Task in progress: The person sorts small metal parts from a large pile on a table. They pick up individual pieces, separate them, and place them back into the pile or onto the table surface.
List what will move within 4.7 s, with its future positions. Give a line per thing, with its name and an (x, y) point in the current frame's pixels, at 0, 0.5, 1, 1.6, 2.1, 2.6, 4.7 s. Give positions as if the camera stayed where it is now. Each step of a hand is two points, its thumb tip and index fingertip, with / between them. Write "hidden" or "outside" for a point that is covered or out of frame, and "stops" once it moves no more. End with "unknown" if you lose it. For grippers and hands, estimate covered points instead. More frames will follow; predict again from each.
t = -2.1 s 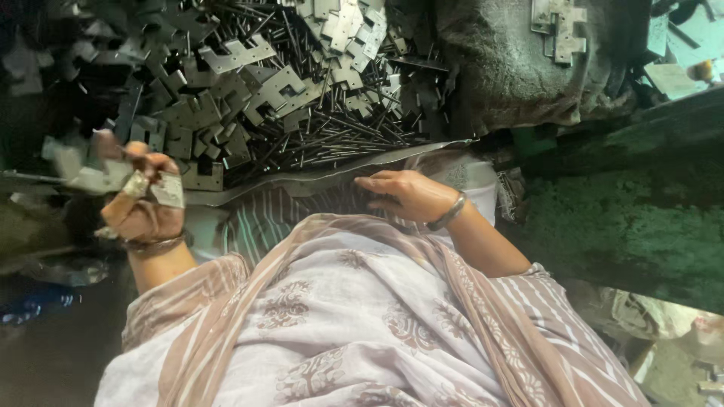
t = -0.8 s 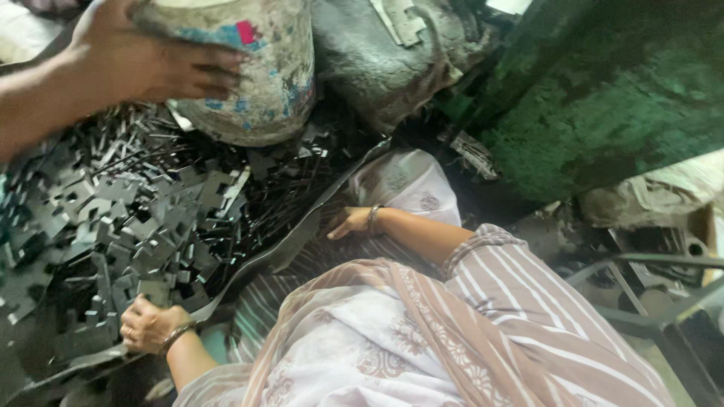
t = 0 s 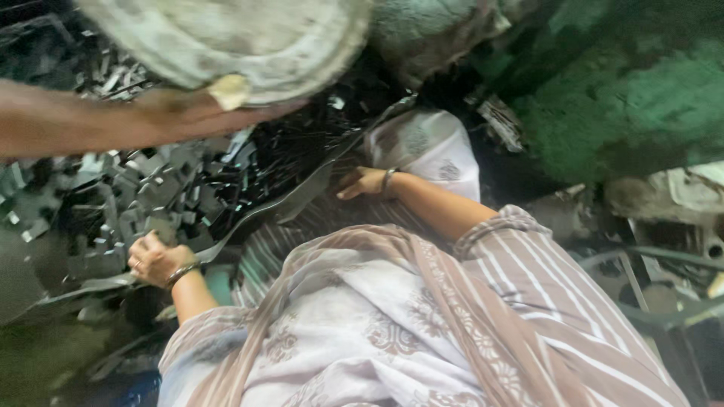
left hand: (164, 243)/(155, 231) (168, 241)/(158, 229) (171, 235)/(164, 222) (174, 233)/(165, 220) (176, 235)/(165, 221) (177, 234)/(170, 223) (187, 233)/(179, 222)
right hand: (339, 200)/(334, 194) (344, 195)/(339, 190) (347, 192)/(338, 188) (346, 196)/(339, 190) (324, 155)/(312, 145) (340, 150)/(331, 139) (361, 143)/(357, 138)

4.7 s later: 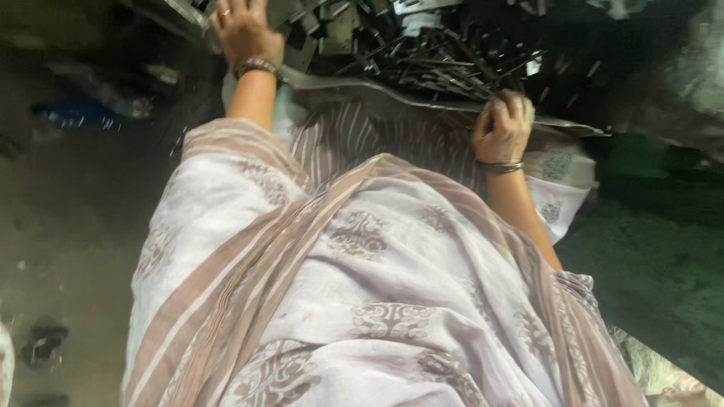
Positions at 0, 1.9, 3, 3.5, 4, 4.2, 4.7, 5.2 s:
pale metal hinge plate: hidden hidden (492, 88) (492, 88) (492, 88) (492, 88) (498, 88) (480, 70)
left hand: (261, 20)/(264, 2) (248, 45)/(254, 23) (255, 44)/(261, 20) (253, 40)/(258, 16) (251, 39)/(258, 14) (256, 41)/(261, 19) (258, 41)/(264, 16) (376, 67)/(386, 54)
right hand: (488, 106)/(491, 99) (562, 12)/outside unknown

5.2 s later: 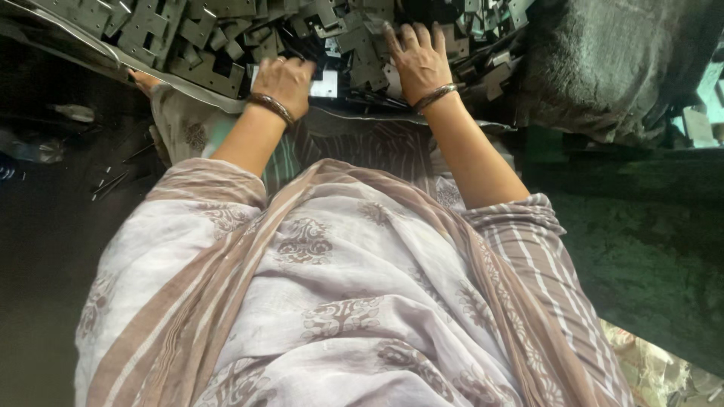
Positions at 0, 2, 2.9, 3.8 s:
pale metal hinge plate: (393, 79) (382, 95) stops
left hand: (298, 84)/(306, 71) (231, 14)/outside (266, 32)/(245, 39) (233, 48)/(248, 34)
right hand: (400, 62)/(387, 22) (616, 15)/(618, 11) (429, 7)/outside (354, 52)/(344, 10)

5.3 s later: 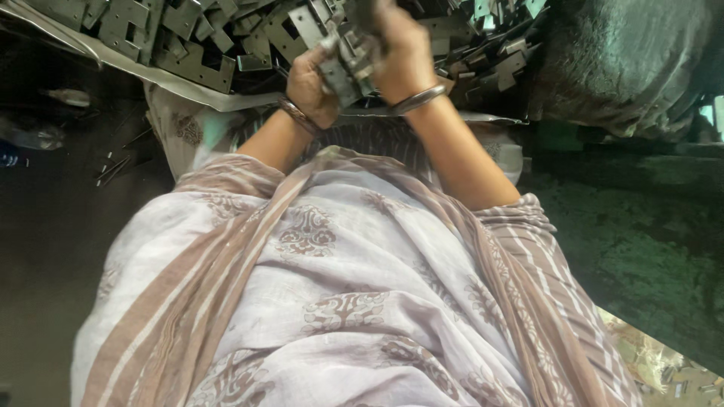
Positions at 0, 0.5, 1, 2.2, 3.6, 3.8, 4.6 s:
pale metal hinge plate: (401, 82) (401, 82) (401, 82) (429, 34) hidden hidden hidden
notched metal hinge plate: (339, 51) (546, 20) hidden hidden hidden hidden hidden
notched metal hinge plate: hidden hidden hidden (268, 23) outside stops
left hand: (325, 46)/(337, 24) (325, 88)/(303, 61) (334, 62)/(316, 46) (305, 20)/(311, 10) unknown
right hand: (373, 46)/(372, 5) (540, 5)/outside unknown

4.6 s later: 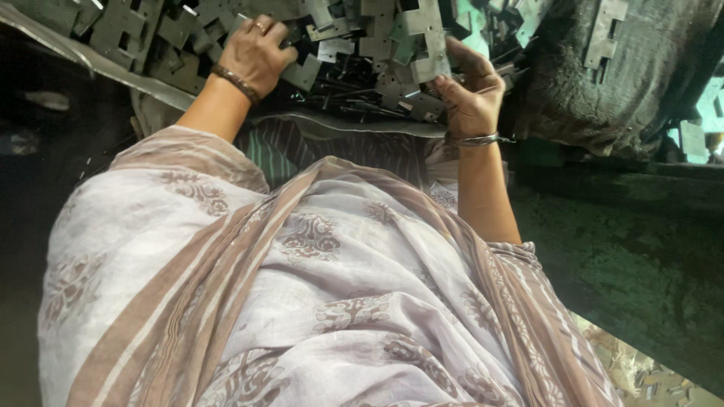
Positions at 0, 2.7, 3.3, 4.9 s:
notched metal hinge plate: (427, 41) (645, 43) (645, 43) hidden
shiny metal hinge plate: hidden hidden (418, 38) (674, 54)
left hand: (279, 59)/(288, 57) (266, 60)/(274, 50) (270, 7)/(284, 7) outside
right hand: (441, 78)/(452, 51) (342, 45)/(342, 48) (421, 69)/(423, 50) (393, 60)/(386, 23)

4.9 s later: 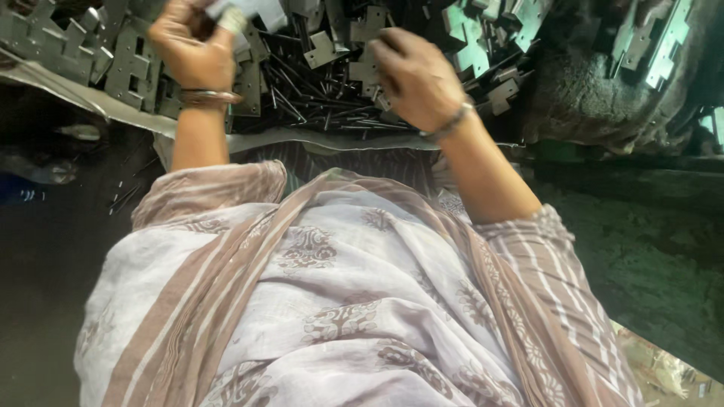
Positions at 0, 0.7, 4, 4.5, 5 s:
shiny metal hinge plate: (255, 11) (389, 4) hidden hidden hidden
shiny metal hinge plate: hidden hidden (277, 33) outside hidden
notched metal hinge plate: hidden hidden (389, 2) (368, 12) (630, 5)
left hand: (233, 11)/(222, 1) (299, 53)/(309, 52) outside (336, 17)/outside outside
right hand: (392, 67)/(382, 35) outside outside (368, 23)/outside (623, 1)/outside

